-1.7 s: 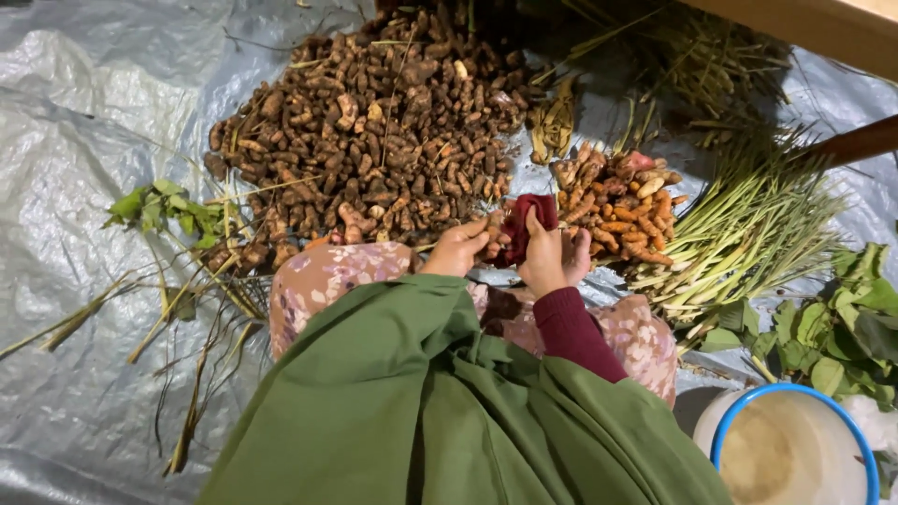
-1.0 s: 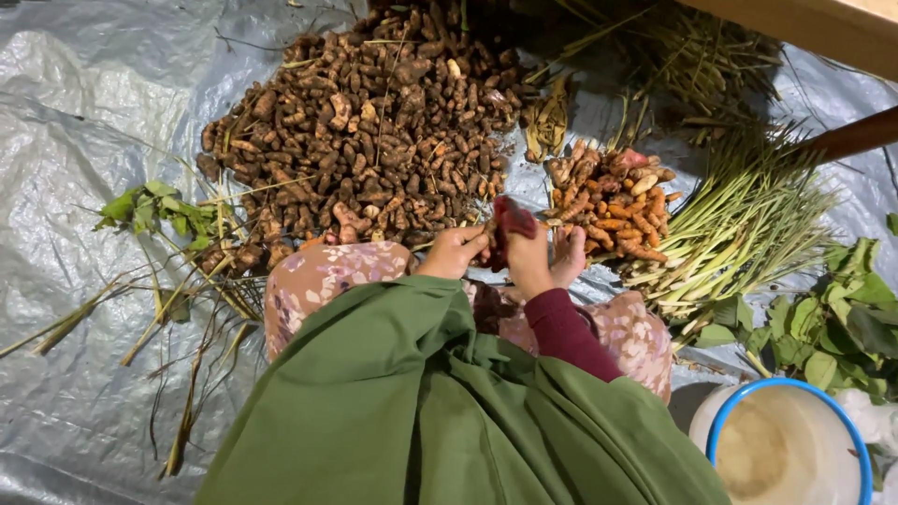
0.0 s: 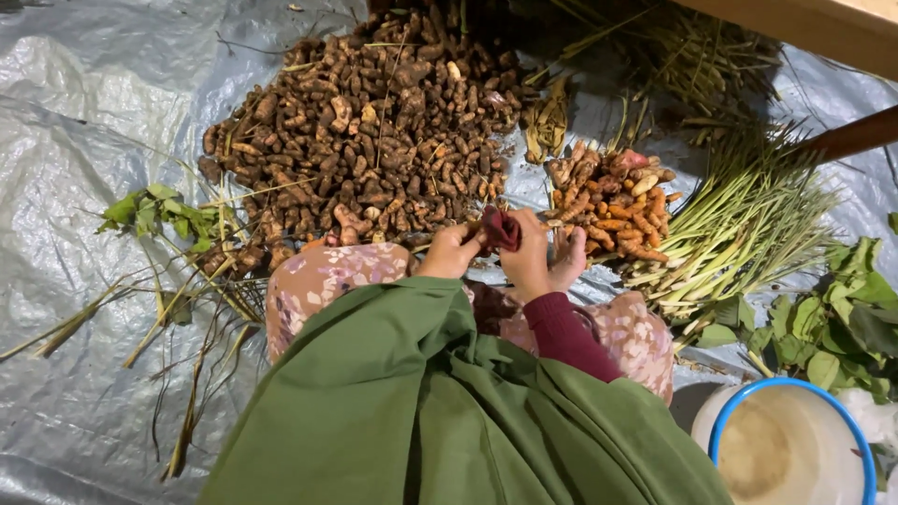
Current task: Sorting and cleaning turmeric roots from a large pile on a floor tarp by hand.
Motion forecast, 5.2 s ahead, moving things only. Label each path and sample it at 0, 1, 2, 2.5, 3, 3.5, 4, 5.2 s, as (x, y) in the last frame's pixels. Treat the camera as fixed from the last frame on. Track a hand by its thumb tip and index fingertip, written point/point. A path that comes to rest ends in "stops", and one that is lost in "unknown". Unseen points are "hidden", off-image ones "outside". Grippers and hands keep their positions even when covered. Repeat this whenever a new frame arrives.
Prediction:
dark red cloth: (501, 229) (486, 235) (516, 231) (518, 222) (511, 229) (504, 233) (497, 237) (517, 225)
left hand: (485, 234)/(488, 233) (481, 240)/(476, 239) (488, 244)/(491, 228) (493, 243)/(491, 232) (483, 241)/(484, 244) (486, 236)/(485, 229) (482, 232)/(481, 235) (486, 230)/(481, 213)
right hand: (496, 229)/(495, 221) (494, 242)/(483, 209) (513, 218)/(513, 219) (512, 223)/(514, 213) (498, 233)/(500, 226) (500, 236)/(499, 226) (497, 235)/(491, 223) (502, 219)/(503, 206)

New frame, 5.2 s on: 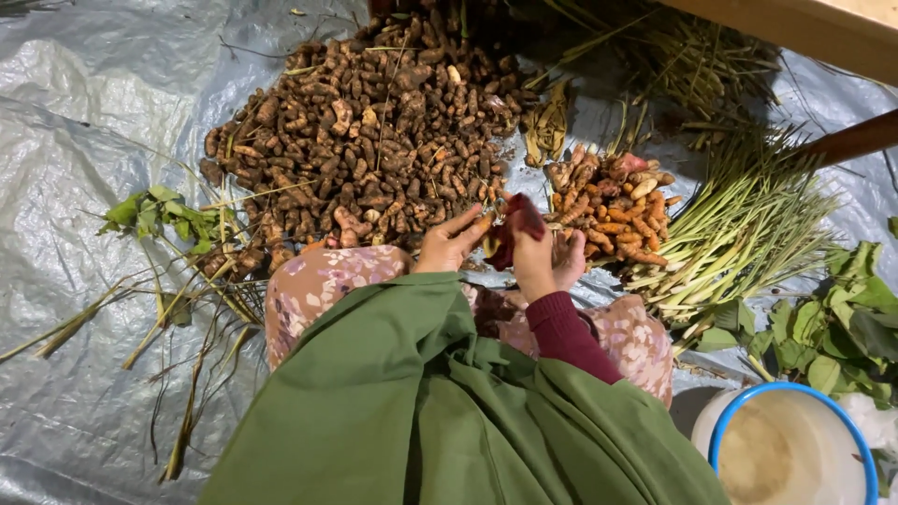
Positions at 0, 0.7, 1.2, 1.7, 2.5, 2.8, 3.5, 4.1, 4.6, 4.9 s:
dark red cloth: (518, 223) (499, 237) (510, 225) (501, 228) (512, 225) (505, 228) (516, 225) (522, 228) (503, 230) (494, 232)
turmeric root: (487, 220) (474, 233) (486, 225) (478, 226) (481, 222) (484, 234) (492, 227) (491, 234) (470, 217) (469, 225)
left hand: (487, 229)/(482, 211) (483, 242)/(482, 237) (489, 238)/(483, 225) (477, 230)/(478, 225) (478, 227)/(481, 224) (485, 235)/(485, 236) (483, 229)/(490, 231) (481, 234)/(485, 236) (470, 218)/(471, 214) (477, 229)/(481, 222)
right hand: (503, 217)/(504, 204) (494, 242)/(488, 215) (486, 230)/(501, 218) (501, 221)/(498, 213) (512, 218)/(510, 215) (501, 223)/(498, 225) (511, 214)/(509, 223) (515, 224)/(514, 217) (488, 229)/(493, 222) (486, 229)/(481, 206)

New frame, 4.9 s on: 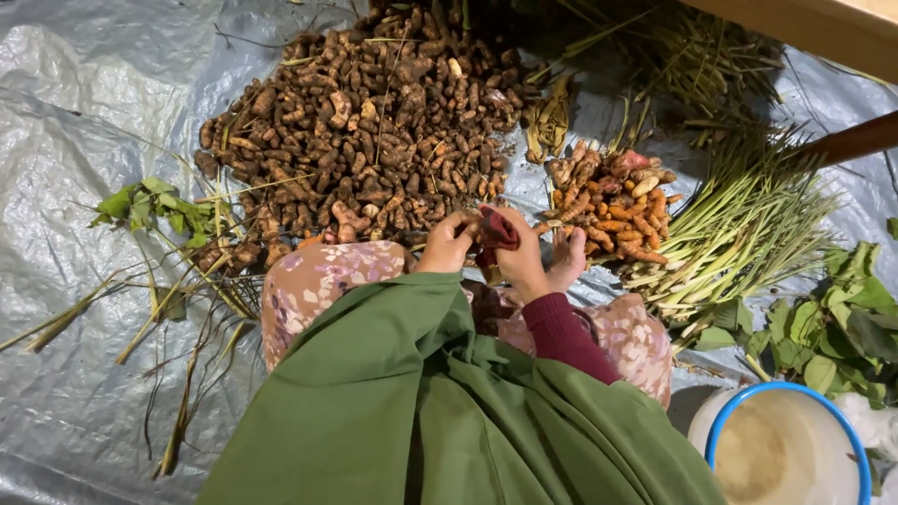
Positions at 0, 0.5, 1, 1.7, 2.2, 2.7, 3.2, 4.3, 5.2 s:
dark red cloth: (497, 229) (516, 225) (515, 226) (520, 221) (507, 226) (492, 234) (522, 220) (503, 228) (503, 233)
turmeric root: (471, 222) (495, 232) (492, 230) (493, 226) (484, 233) (470, 228) (482, 218) (477, 227) (475, 218)
left hand: (479, 226)/(484, 219) (484, 231)/(492, 222) (488, 237)/(489, 219) (483, 226)/(489, 219) (490, 240)/(487, 235) (476, 223)/(470, 249) (471, 218)/(477, 207) (490, 226)/(476, 218) (483, 217)/(481, 209)
right hand: (489, 226)/(484, 203) (530, 212)/(521, 218) (526, 223)/(518, 219) (510, 207)/(513, 207) (500, 218)/(502, 226) (489, 235)/(488, 219) (557, 214)/(530, 193) (489, 224)/(498, 222) (498, 219)/(495, 216)

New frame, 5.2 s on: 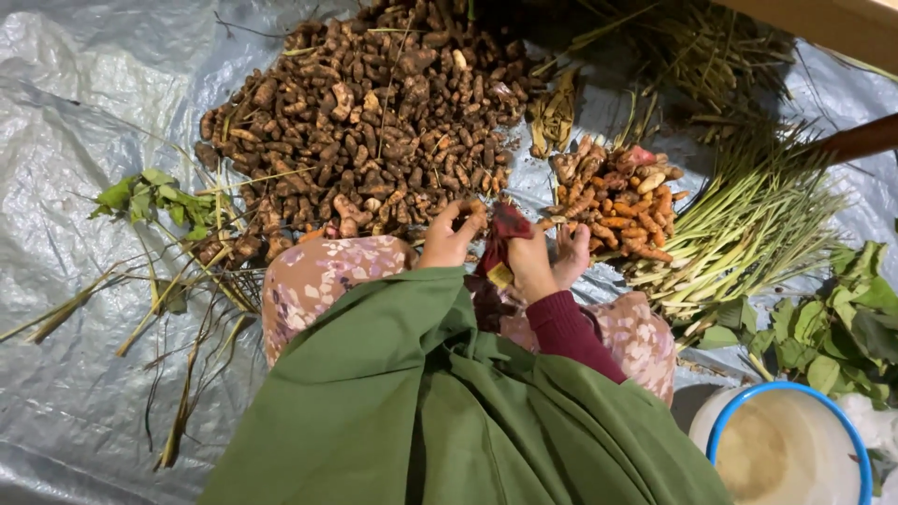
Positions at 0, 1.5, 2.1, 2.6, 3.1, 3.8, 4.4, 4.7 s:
dark red cloth: (505, 233) (552, 224) (579, 221) (582, 219) (509, 216) (531, 213) (544, 214) (546, 212)
small turmeric root: hidden hidden hidden (430, 154) (480, 215) (479, 214) hidden hidden
left hand: (486, 216)/(483, 208) (482, 225)/(472, 234) (442, 177)/(457, 141) (451, 176)/(451, 162) (495, 226)/(489, 208) (479, 218)/(476, 207) (393, 192)/(386, 188) (416, 187)/(399, 181)
right hand: (501, 219)/(498, 216) (557, 216)/(559, 206) (608, 199)/(610, 196) (609, 194)/(612, 194) (495, 216)/(502, 200) (538, 195)/(546, 192) (552, 193)/(559, 190) (552, 192)/(560, 189)

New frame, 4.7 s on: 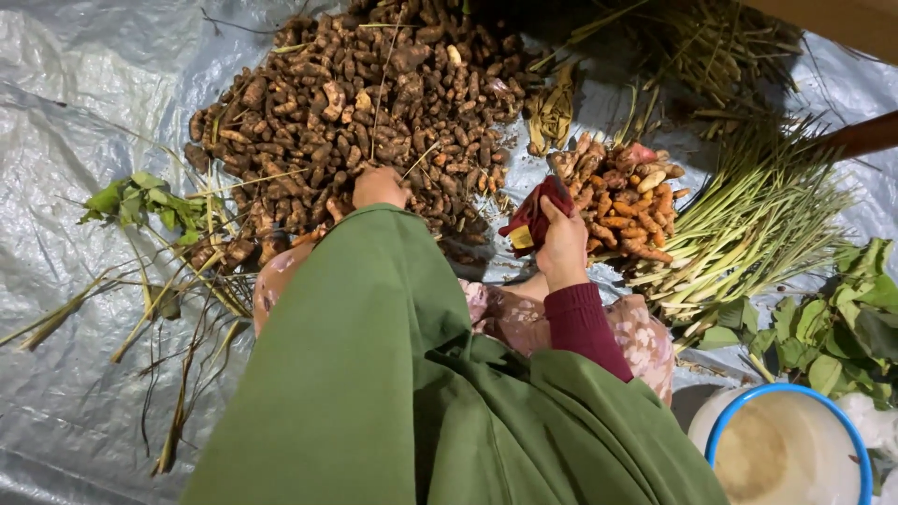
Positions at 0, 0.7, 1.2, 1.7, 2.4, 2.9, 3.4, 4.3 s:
dark red cloth: (537, 212) (529, 210) (499, 218) (499, 218) (497, 221) (496, 225) (503, 221) (497, 226)
turmeric root: (380, 171) (468, 199) (480, 236) (476, 231) (477, 230) (475, 226) (478, 213) (473, 230)
left hand: (406, 188)/(390, 182) (462, 213)/(460, 190) (479, 239)/(477, 237) (484, 242)/(475, 230) (479, 240)/(478, 243) (477, 232)/(477, 231) (476, 222)/(480, 216) (480, 234)/(472, 250)
right hand: (543, 191)/(551, 188) (537, 194)/(546, 186) (493, 218)/(494, 208) (485, 220)/(499, 208) (481, 214)/(492, 218) (480, 221)/(489, 209) (496, 209)/(502, 208) (485, 223)/(492, 218)

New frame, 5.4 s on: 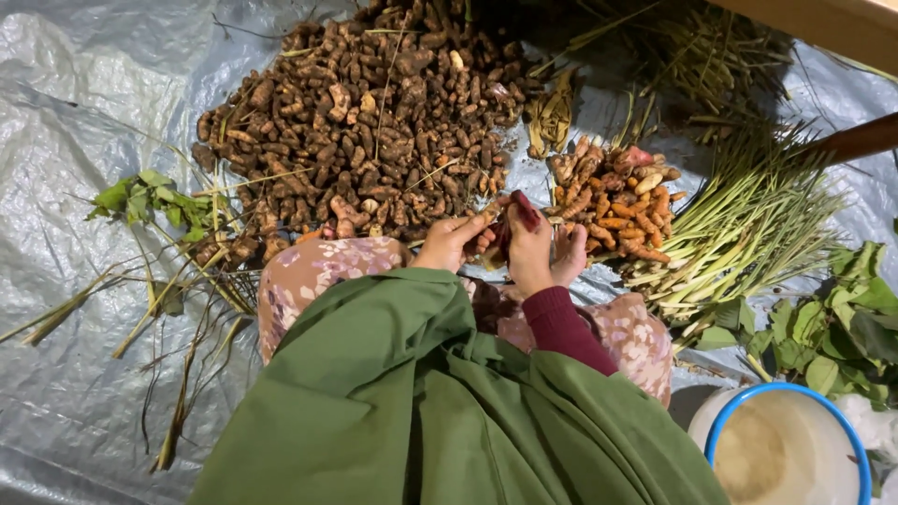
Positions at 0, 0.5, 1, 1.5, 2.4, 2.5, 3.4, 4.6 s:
dark red cloth: (521, 215) (521, 215) (503, 226) (502, 231) (515, 221) (507, 222) (526, 213) (514, 216)
turmeric root: (492, 212) (496, 230) (477, 220) (481, 217) (491, 212) (479, 225) (500, 225) (492, 219)
left hand: (483, 215)/(487, 226) (498, 238)/(500, 239) (483, 222)/(484, 207) (494, 229)/(490, 210) (486, 228)/(484, 212) (487, 230)/(486, 217) (491, 231)/(493, 247) (485, 222)/(488, 217)
right hand: (509, 205)/(507, 212) (508, 207)/(506, 209) (485, 223)/(498, 213) (502, 211)/(505, 212) (508, 204)/(508, 192) (491, 219)/(499, 201) (511, 204)/(509, 211) (497, 213)/(511, 199)

